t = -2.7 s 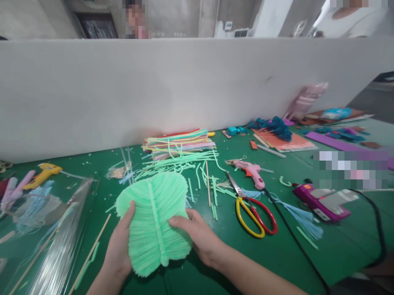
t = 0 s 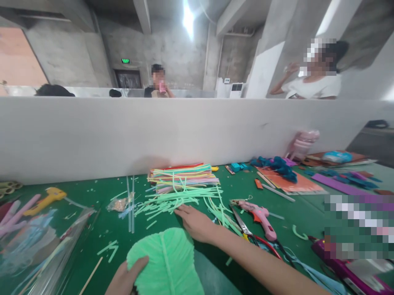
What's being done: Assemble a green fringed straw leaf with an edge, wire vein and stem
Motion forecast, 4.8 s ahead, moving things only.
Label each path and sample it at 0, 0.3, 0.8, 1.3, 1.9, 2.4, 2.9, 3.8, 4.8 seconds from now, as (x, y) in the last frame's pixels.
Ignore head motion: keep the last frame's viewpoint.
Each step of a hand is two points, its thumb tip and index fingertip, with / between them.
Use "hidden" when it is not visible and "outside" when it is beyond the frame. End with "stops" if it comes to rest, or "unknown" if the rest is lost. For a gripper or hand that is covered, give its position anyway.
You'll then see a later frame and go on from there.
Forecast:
light green fringed leaf: (166, 266) (168, 260) (188, 260) stops
bundle of pastel pipe cleaners: (180, 173) (180, 173) (180, 173) (184, 168) (169, 204) (168, 201) (174, 202) (190, 187) (188, 183)
left hand: (148, 252)/(147, 248) (149, 244)/(142, 236) (163, 240)/(164, 232) (162, 206)/(160, 198) unknown
right hand: (183, 221)/(174, 212) (180, 202)/(177, 201) (184, 185)/(180, 170) (183, 176)/(183, 161) (175, 192)/(171, 174) (186, 205)/(178, 184) (174, 225)/(176, 178) (186, 197)/(184, 180) (180, 193)/(181, 177)

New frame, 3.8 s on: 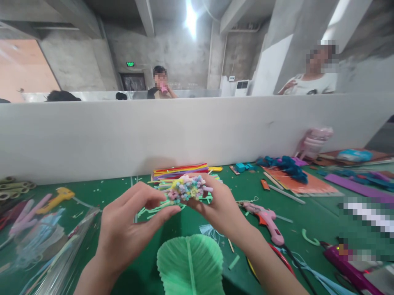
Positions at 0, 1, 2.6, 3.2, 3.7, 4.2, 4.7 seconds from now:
bundle of pastel pipe cleaners: (188, 188) (186, 184) (169, 177) (190, 164) (193, 158) (196, 160) (189, 170)
teal pipe cleaner: hidden hidden hidden (141, 222) (154, 210) (141, 259) (134, 278)
left hand: (170, 204)/(168, 201) (169, 199)/(174, 193) unknown
right hand: (185, 198)/(184, 180) (180, 194)/(180, 178) (179, 183)/(168, 171) (190, 162)/(183, 160) (191, 157)/(185, 155) (193, 159)/(187, 157) (181, 248)/(177, 238)

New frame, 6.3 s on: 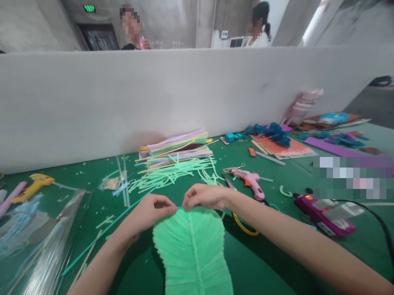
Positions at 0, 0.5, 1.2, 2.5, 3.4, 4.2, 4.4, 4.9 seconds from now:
light green fringed leaf: (194, 252) (185, 251) (184, 253) (185, 261) (190, 254) (171, 218) (171, 218) (176, 214)
teal pipe cleaner: (179, 208) (173, 208) (175, 210) (172, 212) (164, 203) (135, 208) (139, 205) (145, 195)
left hand: (179, 208)/(178, 212) (173, 211)/(172, 213) (173, 212)/(175, 213) (170, 210)/(169, 214) (162, 208)/(157, 215) (145, 192)/(146, 202) (148, 199)/(144, 213) (155, 199)/(148, 203)
right hand: (186, 210)/(183, 210) (177, 207)/(176, 210) (185, 210)/(180, 214) (175, 218)/(177, 217) (181, 206)/(183, 203) (176, 177)/(178, 178) stops

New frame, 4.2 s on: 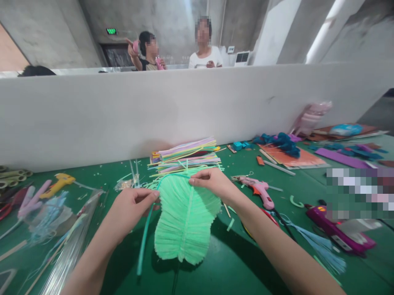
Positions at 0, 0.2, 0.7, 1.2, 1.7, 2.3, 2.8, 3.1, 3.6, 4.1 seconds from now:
light green fringed leaf: (187, 216) (186, 217) (187, 216) (187, 213) (188, 214) (188, 211) (188, 207) (189, 208) (187, 208) (179, 238)
teal pipe cleaner: (152, 206) (156, 205) (159, 197) (161, 194) (161, 202) (162, 202) (163, 200) (164, 200) (160, 197) (137, 216)
left hand: (162, 192)/(161, 202) (165, 199)/(160, 212) (170, 199)/(163, 203) (171, 203)/(169, 212) (169, 204)/(165, 217) (169, 204)/(165, 209) (164, 246)/(164, 195) (163, 240)/(171, 196) (152, 232)/(161, 192) (160, 195)/(157, 207)
right hand: (189, 181)/(189, 182) (189, 181)/(189, 181) (191, 180)/(191, 181) (193, 178)/(193, 179) (192, 179)/(193, 179) (193, 178)/(193, 178) (195, 175)/(196, 175) (195, 175)/(196, 176) (195, 176)/(196, 176) (183, 191)/(182, 195)

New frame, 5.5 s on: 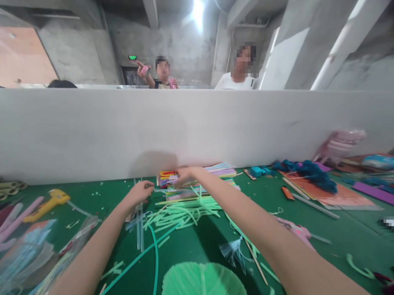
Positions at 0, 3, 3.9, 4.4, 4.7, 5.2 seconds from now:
light green fringed leaf: (203, 282) (203, 282) (203, 282) (203, 282) (203, 282) outside
bundle of pastel pipe cleaners: (212, 172) (214, 195) stops
bundle of bright multicolored pipe cleaners: (179, 178) (187, 174) (201, 161) (205, 181) stops
dark green pipe cleaner: hidden hidden hidden (149, 259) (151, 264) (137, 269)
left hand: (157, 186)/(155, 186) (185, 197)/(190, 200) unknown
right hand: (176, 188)/(174, 175) (182, 181)/(180, 163) (189, 171)/(183, 158) (214, 273)/(205, 260) (217, 273)/(211, 273) (208, 280)/(202, 281)

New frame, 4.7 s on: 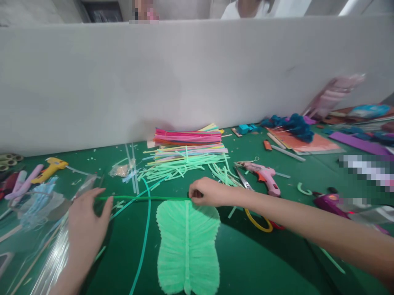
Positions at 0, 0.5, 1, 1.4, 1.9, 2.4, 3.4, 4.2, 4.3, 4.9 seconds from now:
light green fringed leaf: (188, 246) (188, 246) (195, 264) (212, 288) (205, 282) (197, 286) (188, 290) (186, 291) (186, 290) (200, 294)
dark green pipe cleaner: (143, 198) (131, 201) (109, 225) (103, 237) (93, 227) (90, 229) (83, 232) (80, 231) (80, 231) (54, 257)
left hand: (116, 197)/(111, 190) (182, 203)/(180, 207) (183, 207)/(181, 213) (187, 212)/(184, 218) (177, 213)/(175, 219) (181, 211)/(178, 215) (173, 213)/(174, 220) (176, 215)/(173, 221) (176, 215)/(173, 221) (169, 204)/(165, 209)
right hand: (195, 200)/(191, 201) (187, 204)/(183, 205) (187, 212)/(187, 211) (190, 210)/(190, 213) (188, 220)/(182, 212) (187, 219)/(179, 215) (182, 213)/(175, 213) (172, 227)/(175, 220) (173, 227)/(175, 220) (178, 208)/(180, 210)

